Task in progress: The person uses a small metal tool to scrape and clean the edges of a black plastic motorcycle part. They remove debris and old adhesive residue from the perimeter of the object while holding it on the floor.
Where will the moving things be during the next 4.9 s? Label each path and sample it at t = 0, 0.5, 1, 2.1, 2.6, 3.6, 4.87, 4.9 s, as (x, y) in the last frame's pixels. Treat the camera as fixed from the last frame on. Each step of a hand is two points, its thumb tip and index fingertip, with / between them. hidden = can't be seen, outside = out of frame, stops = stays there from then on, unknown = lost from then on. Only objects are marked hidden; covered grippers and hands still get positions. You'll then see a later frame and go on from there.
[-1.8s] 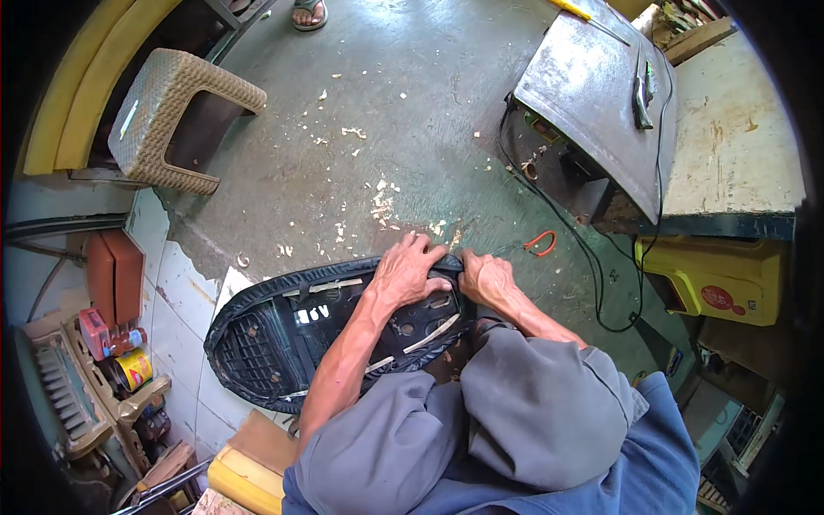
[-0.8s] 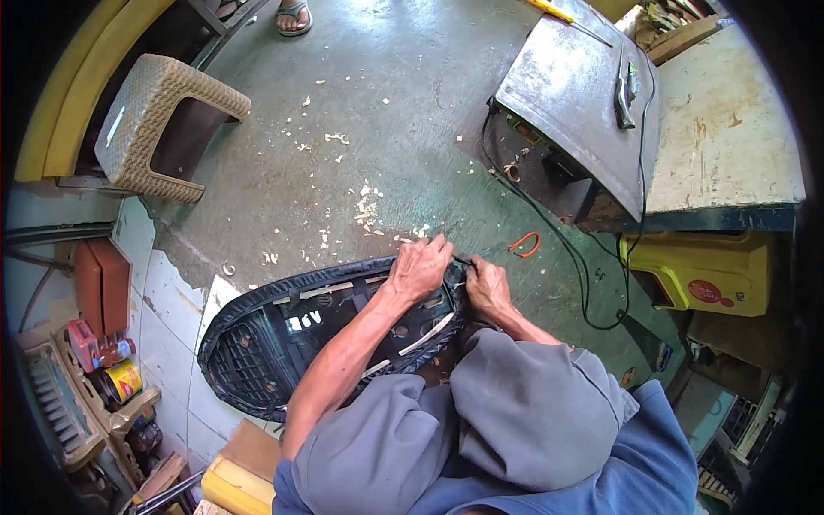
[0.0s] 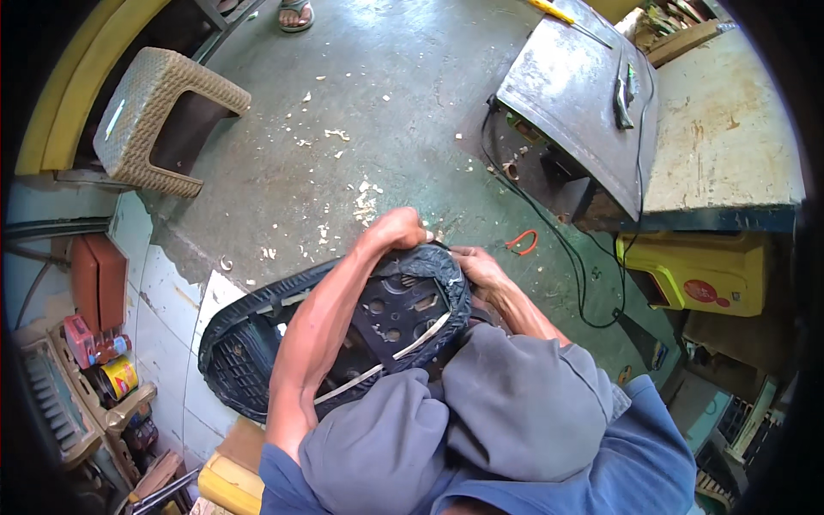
black plastic motorcycle seat: (354, 335) (338, 327) (329, 326) (190, 234) (294, 207) (308, 239) (321, 260) (321, 259)
black seat cover with straps: (309, 276) (286, 300) (269, 302) (273, 196) (321, 240) (337, 308) (380, 300) (386, 297)
left hand: (434, 240)/(422, 235) (398, 236)/(392, 231) (369, 227)/(363, 217) (54, 156)/(53, 149) (291, 177)/(285, 157) (380, 281)/(376, 272) (382, 238)/(369, 234) (389, 249)/(376, 242)
right hand: (442, 254)/(433, 255) (444, 229)/(432, 228) (423, 243)/(427, 236) (322, 181)/(297, 169) (350, 200)/(356, 203) (406, 220)/(396, 197) (484, 296)/(487, 289) (484, 290)/(489, 285)

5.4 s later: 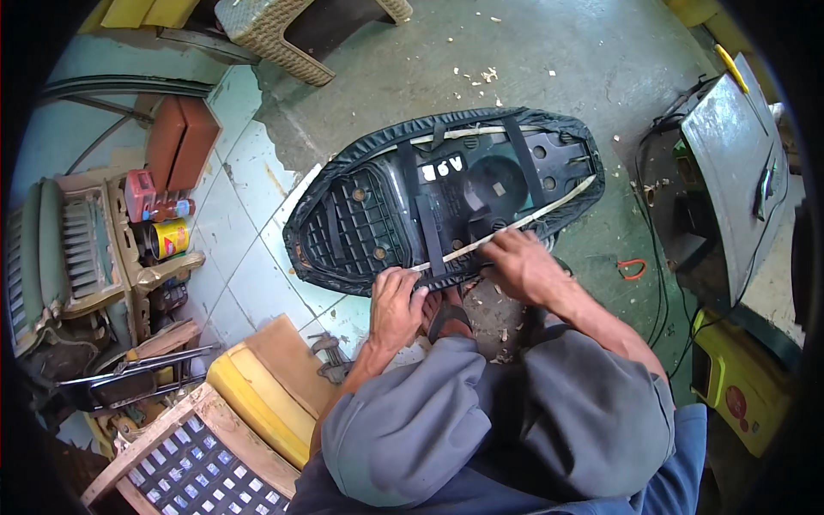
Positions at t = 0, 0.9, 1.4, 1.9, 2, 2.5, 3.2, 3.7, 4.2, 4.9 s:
black plastic motorcycle seat: (440, 196) (453, 181) (457, 172) (449, 161) (454, 151) (470, 132) (465, 119) (455, 95) (449, 103) (509, 114)
black seat cover with straps: (451, 273) (454, 251) (466, 227) (460, 219) (471, 197) (459, 192) (424, 211) (301, 275) (317, 288) (361, 288)
dark grey seat cover with white elastic: (438, 125) (505, 198) (506, 195) (510, 171) (500, 159) (509, 139) (460, 136) (455, 96) (451, 103) (542, 81)
left hand: (425, 291)/(418, 271) (409, 270)/(406, 274) (428, 257)/(406, 258) (414, 230)/(406, 244) (422, 220)/(414, 234) (390, 188)/(379, 196) (473, 244)/(479, 233) (235, 373)/(245, 354) (320, 250)/(292, 214) (404, 281)/(358, 268)
right hand: (491, 271)/(486, 250) (486, 258)/(482, 244) (525, 216)/(528, 197) (504, 211)/(517, 200) (508, 208)/(522, 205) (450, 273)/(446, 237) (478, 45)/(494, 62) outside/(533, 5) outside (386, 209)/(437, 177)

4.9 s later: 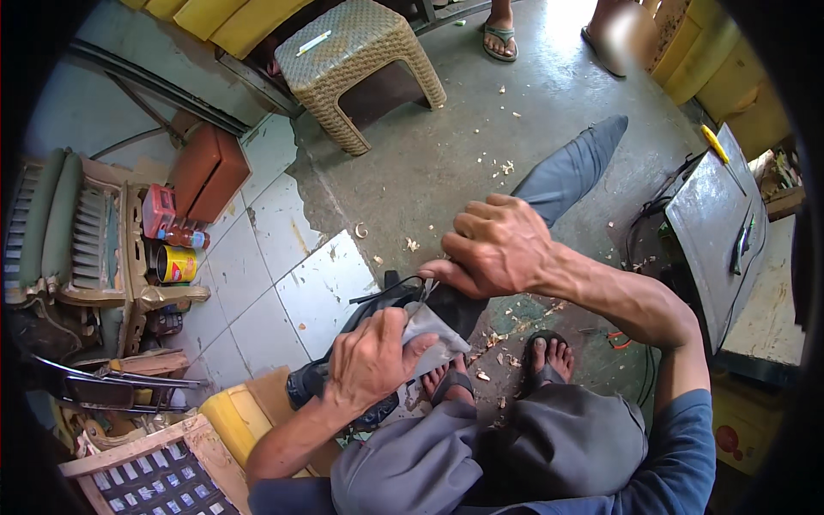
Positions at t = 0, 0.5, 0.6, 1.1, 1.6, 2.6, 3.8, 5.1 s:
black plastic motorcycle seat: (534, 206) (572, 223) (571, 228) (568, 237) (561, 216) (539, 184) (581, 172) (582, 175)
black seat cover with straps: (399, 341) (430, 326) (431, 327) (431, 347) (434, 358) (433, 339) (536, 350) (523, 357)
dark grey seat cover with white elastic: (560, 180) (631, 218) (631, 231) (621, 254) (609, 246) (597, 205) (633, 198) (634, 198)
left hand: (438, 338)/(397, 323) (346, 329)/(332, 338) (395, 288)/(383, 289) (467, 289)/(464, 266) (460, 339)/(437, 344) (461, 310)/(418, 289) (603, 249)/(603, 221) unknown
right hand: (433, 275)/(474, 253) (552, 269)/(578, 292) (549, 295)/(563, 315) (510, 265)/(521, 237) (503, 225)/(517, 195) (507, 282)/(532, 285) (576, 373)/(582, 366) (541, 298)/(532, 304)

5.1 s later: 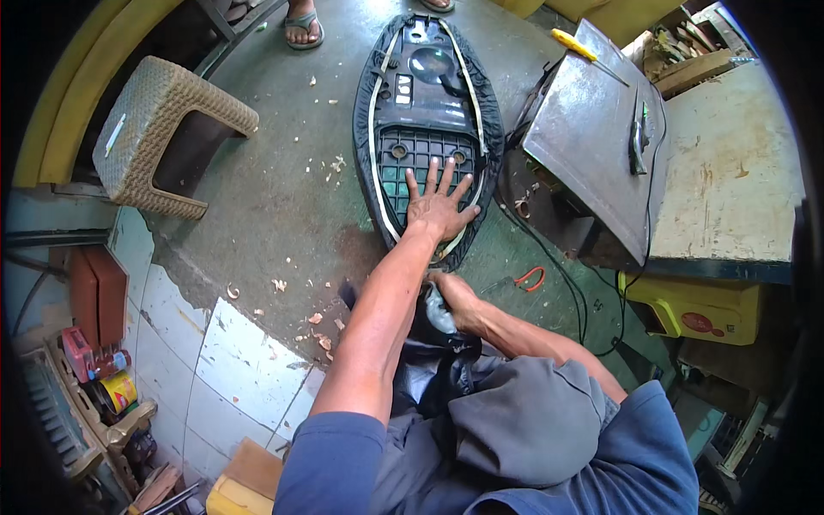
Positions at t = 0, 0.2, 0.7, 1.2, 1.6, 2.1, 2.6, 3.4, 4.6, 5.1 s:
black plastic motorcycle seat: (428, 131) (428, 131) (428, 124) (429, 131) (427, 130) (422, 162) (431, 155) (319, 273) (320, 292) (318, 290)
black seat cover with straps: (435, 341) (436, 343) (541, 258) (690, 15) hidden hidden hidden hidden hidden hidden
dark grey seat cover with white elastic: (491, 134) (492, 134) (493, 128) (493, 131) (493, 131) (492, 161) (521, 159) (374, 294) (391, 300) (394, 280)
right hand: (427, 277)/(422, 286) (434, 287)/(431, 290) (654, 141)/(645, 113) (710, 33)/(707, 20) (457, 276)/(440, 254) (452, 313)/(455, 305) (488, 297)/(505, 299) (429, 316)/(421, 293) (403, 346)/(380, 337) (399, 290)/(403, 287)

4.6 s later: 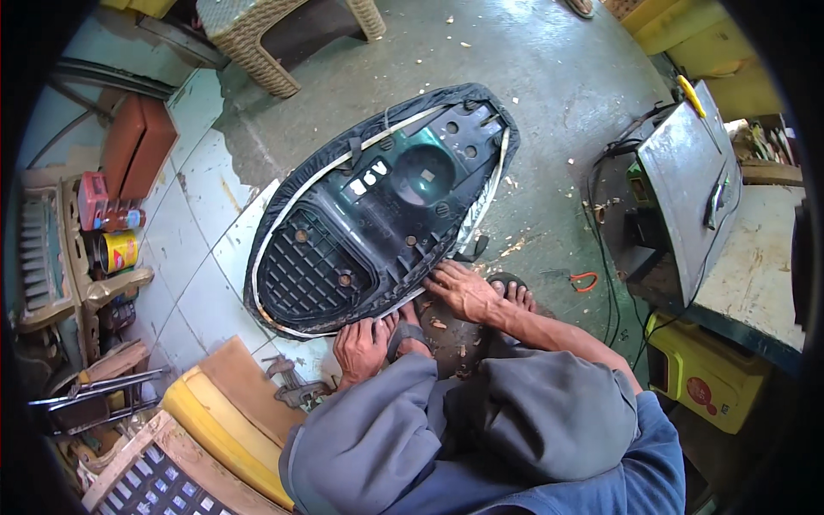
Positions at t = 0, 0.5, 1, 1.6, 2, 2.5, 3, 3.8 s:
black plastic motorcycle seat: (380, 212) (381, 209) (383, 201) (391, 204) (391, 203) (396, 180) (418, 200) (542, 98)
dark grey seat cover with white elastic: (453, 245) (470, 223) (480, 210) (466, 226) (472, 234) (469, 207) (492, 218) (439, 245)
left hand: (379, 325)/(372, 324) (424, 274)/(421, 245) (425, 276)/(422, 249) (418, 270)/(417, 247) (430, 270)/(426, 247) (401, 242)/(393, 220) (368, 282)/(371, 256) (223, 183)/(253, 183)
right hand: (444, 296)/(426, 278) (471, 235)/(474, 234) (515, 184)/(525, 177) (480, 211)/(474, 209) (474, 208)/(463, 211) (522, 211)/(508, 214) (552, 191)/(551, 177) (675, 105)/(659, 74)

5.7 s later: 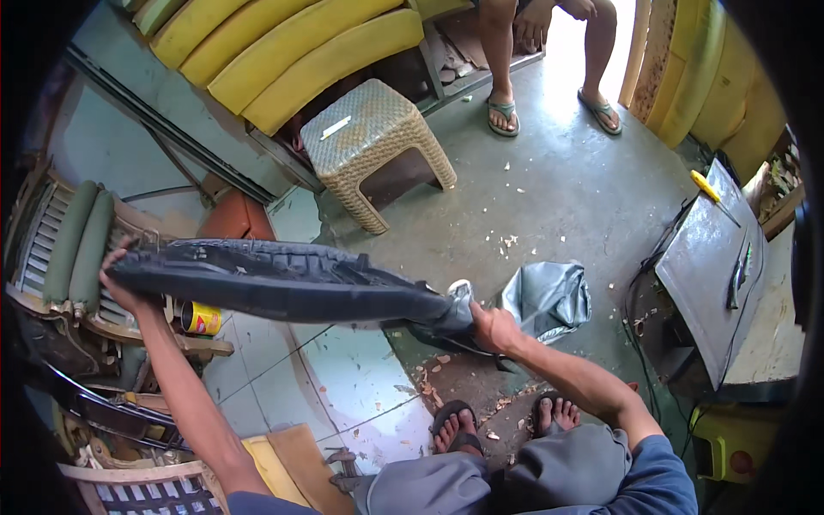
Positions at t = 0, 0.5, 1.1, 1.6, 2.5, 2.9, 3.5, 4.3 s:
black plastic motorcycle seat: (277, 283) (339, 345) (359, 354) (359, 356) (365, 354) (361, 348) (362, 348) (445, 346)
dark grey seat cover with white elastic: (521, 309) (531, 376) (533, 403) (538, 405) (546, 401) (552, 379) hidden hidden
orange-handled scissors: (623, 390) (623, 390) (623, 390) (623, 390) (623, 390) (623, 390) (623, 390) (570, 354)
left hand: (109, 254)/(123, 241) (368, 363)/(345, 349) (389, 367)/(385, 354) (388, 367)/(384, 354) (387, 373)/(384, 364) (378, 367)/(376, 358) (372, 403)/(381, 374) (379, 304)/(369, 307)
right hand: (477, 326)/(473, 300) (511, 394)/(500, 383) (546, 446)/(535, 430) (446, 397)/(451, 392) (464, 437)/(459, 427) (537, 423)/(544, 413) (665, 373)/(663, 355) (580, 375)/(584, 362)

